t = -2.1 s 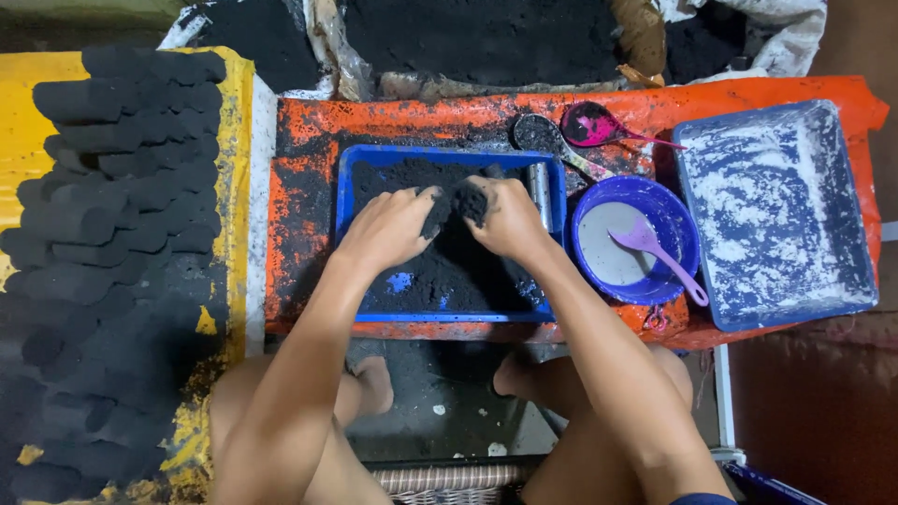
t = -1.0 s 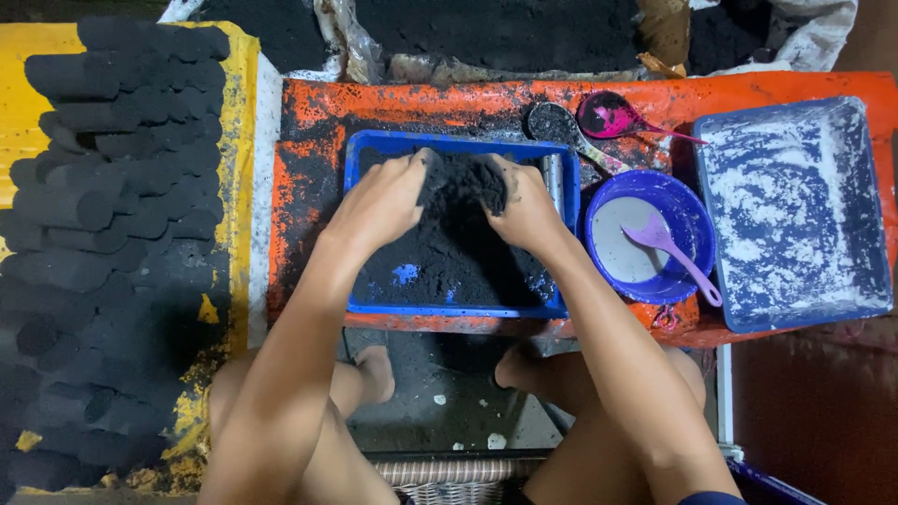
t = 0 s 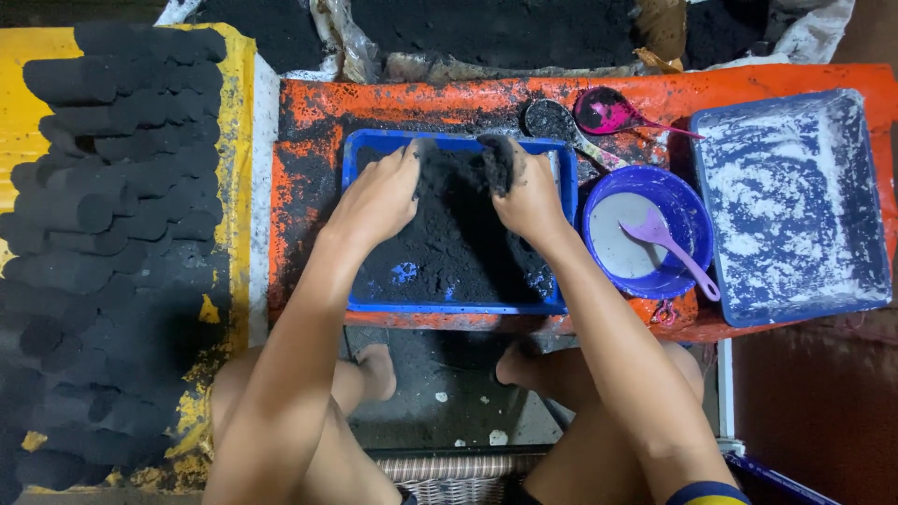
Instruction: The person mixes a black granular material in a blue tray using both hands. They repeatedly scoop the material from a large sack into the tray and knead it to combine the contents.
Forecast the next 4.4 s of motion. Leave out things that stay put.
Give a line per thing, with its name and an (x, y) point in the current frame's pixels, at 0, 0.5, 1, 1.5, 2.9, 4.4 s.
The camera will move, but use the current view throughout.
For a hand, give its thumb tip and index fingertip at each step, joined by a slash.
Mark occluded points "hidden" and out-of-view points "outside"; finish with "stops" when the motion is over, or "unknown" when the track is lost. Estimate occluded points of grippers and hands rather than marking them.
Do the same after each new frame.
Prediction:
black granular mixture: (455, 216) (454, 216) (437, 219) (430, 224) (451, 217) (451, 213)
left hand: (403, 190)/(414, 150) (418, 189)/(424, 166) (406, 192)/(412, 160) (409, 254)/(408, 187) (437, 243)/(439, 204) (406, 207)/(417, 185)
right hand: (492, 159)/(487, 161) (482, 174)/(488, 144) (444, 212)/(440, 163) (444, 245)/(442, 202) (455, 243)/(457, 189) (475, 180)/(481, 185)

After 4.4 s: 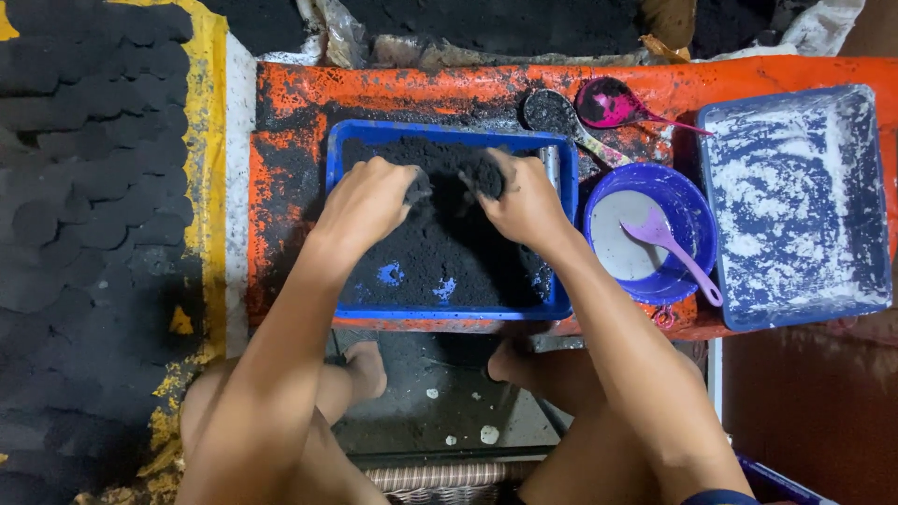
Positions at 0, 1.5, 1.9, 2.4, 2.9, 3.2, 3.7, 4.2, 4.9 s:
left hand: (397, 210)/(409, 185) (399, 181)/(408, 145) (407, 171)/(408, 168) (469, 247)/(463, 184) (440, 198)/(448, 167) (434, 196)/(446, 158) (430, 190)/(437, 157) (429, 192)/(432, 147) (424, 185)/(434, 175)
right hand: (473, 183)/(481, 188) (491, 163)/(477, 142) (504, 153)/(496, 159) (500, 154)/(495, 147) (459, 269)/(468, 172) (415, 296)/(433, 201) (422, 276)/(410, 232) (439, 222)/(438, 189) (485, 191)/(481, 158)

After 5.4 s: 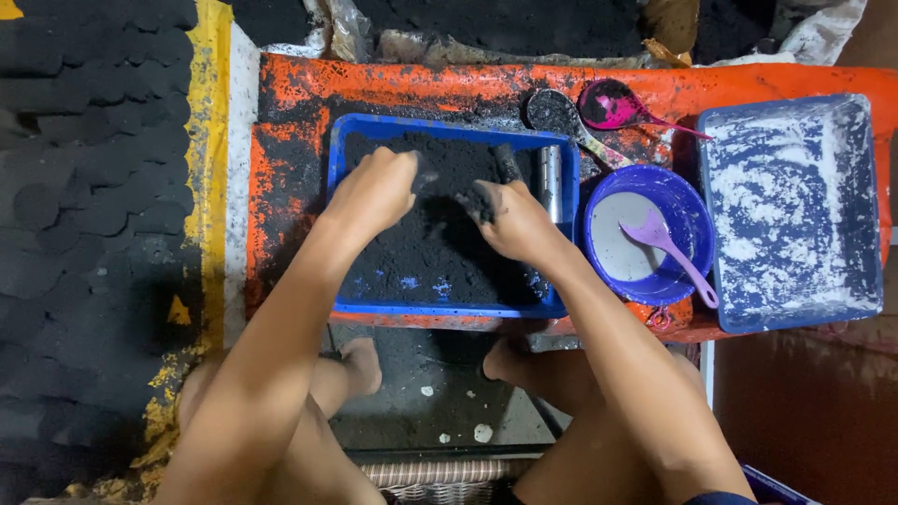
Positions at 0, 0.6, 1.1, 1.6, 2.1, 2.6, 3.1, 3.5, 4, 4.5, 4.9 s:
left hand: (405, 197)/(405, 177) (395, 200)/(397, 182) (409, 203)/(403, 156) (403, 204)/(403, 186) (388, 219)/(392, 209) (427, 238)/(436, 186) (429, 259)/(436, 202) (427, 253)/(436, 210) (426, 290)/(417, 200) (413, 245)/(419, 201) (414, 219)/(418, 173)
right hand: (480, 218)/(474, 208) (492, 201)/(487, 192) (492, 249)/(487, 204) (501, 270)/(497, 261) (469, 298)/(471, 282) (460, 271)/(454, 241) (443, 276)/(447, 192) (465, 257)/(450, 217) (456, 310)/(462, 206) (461, 249)/(453, 216) (460, 219)/(456, 178)

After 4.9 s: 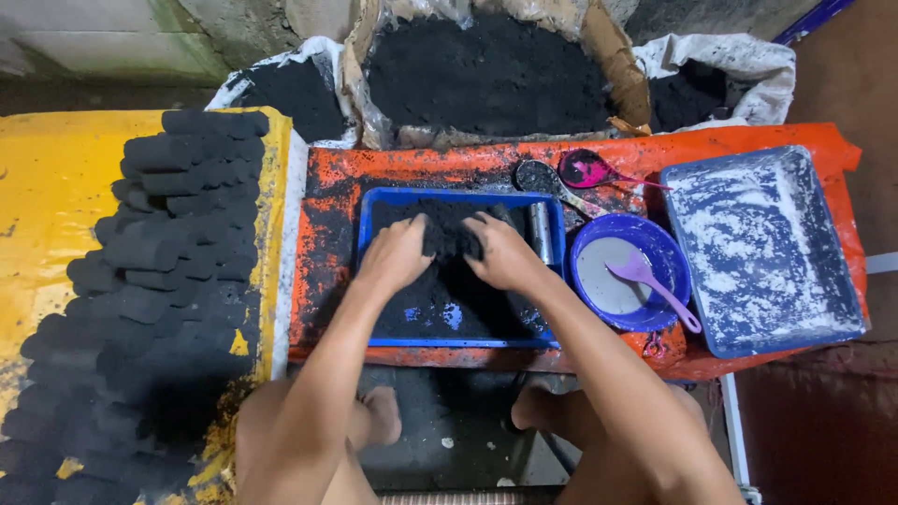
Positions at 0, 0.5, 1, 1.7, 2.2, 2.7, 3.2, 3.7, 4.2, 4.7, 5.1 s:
black granular mixture: (450, 250) (455, 258) (457, 259) (461, 260) (461, 261) (460, 260) (460, 265) (454, 263) (452, 266) (464, 257) (462, 264)
left hand: (426, 259)/(428, 224) (412, 236)/(412, 214) (418, 232)/(407, 201) (424, 222)/(425, 228) (429, 219)/(426, 221) (414, 228)/(418, 205) (428, 264)/(432, 220) (451, 295)/(442, 247) (430, 277)/(438, 249) (434, 254)/(436, 218) (416, 236)/(417, 212)
right hand: (460, 256)/(457, 226) (488, 219)/(492, 209) (483, 230)/(488, 186) (505, 210)/(494, 198) (520, 192)/(517, 203) (500, 210)/(495, 186) (483, 290)/(489, 235) (456, 313)/(459, 242) (473, 293)/(463, 262) (485, 241)/(479, 222) (503, 208)/(501, 192)

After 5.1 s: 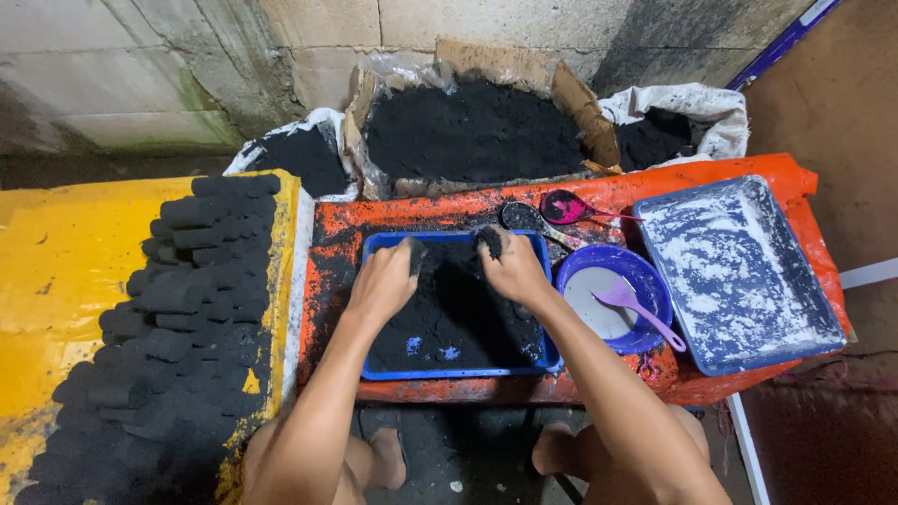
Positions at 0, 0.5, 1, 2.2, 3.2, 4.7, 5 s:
left hand: (410, 274)/(410, 254) (423, 269)/(418, 255) (421, 266)/(419, 252) (428, 268)/(425, 251) (416, 287)/(420, 262) (428, 307)/(430, 296) (435, 294)/(434, 258)
right hand: (485, 246)/(483, 233) (491, 252)/(491, 241) (487, 252)/(487, 222) (492, 235)/(490, 241) (436, 317)/(428, 289) (462, 317)/(460, 285) (473, 278)/(477, 249)

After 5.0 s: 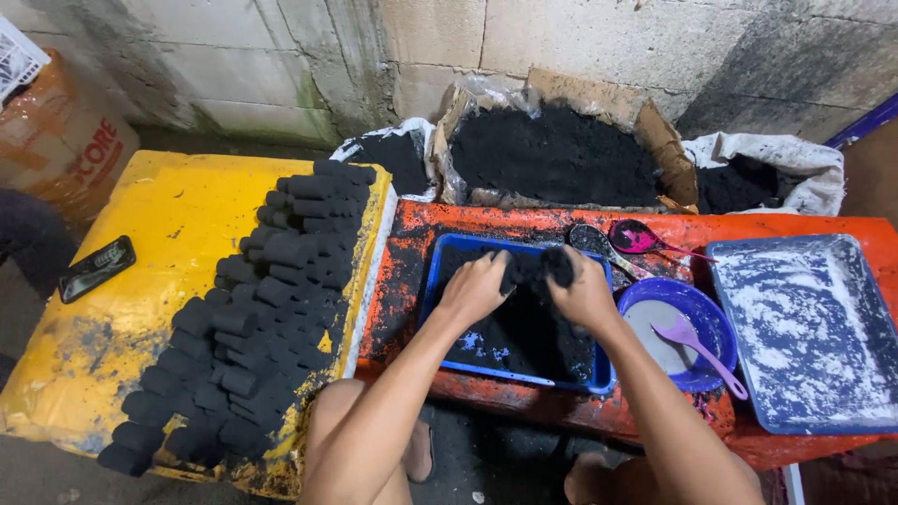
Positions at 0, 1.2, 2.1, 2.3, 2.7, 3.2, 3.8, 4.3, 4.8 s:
left hand: (503, 290)/(507, 257) (482, 272)/(489, 240) (488, 279)/(487, 248) (474, 271)/(485, 253) (490, 265)/(485, 261) (487, 268)/(491, 240) (487, 255)/(486, 249) (477, 256)/(489, 228) (487, 328)/(496, 261)
right hand: (541, 281)/(549, 255) (552, 259)/(553, 240) (552, 267)/(552, 243) (553, 261)/(552, 254) (557, 237)/(557, 230) (550, 246)/(549, 236) (543, 267)/(544, 257) (487, 308)/(482, 297) (519, 325)/(528, 282)

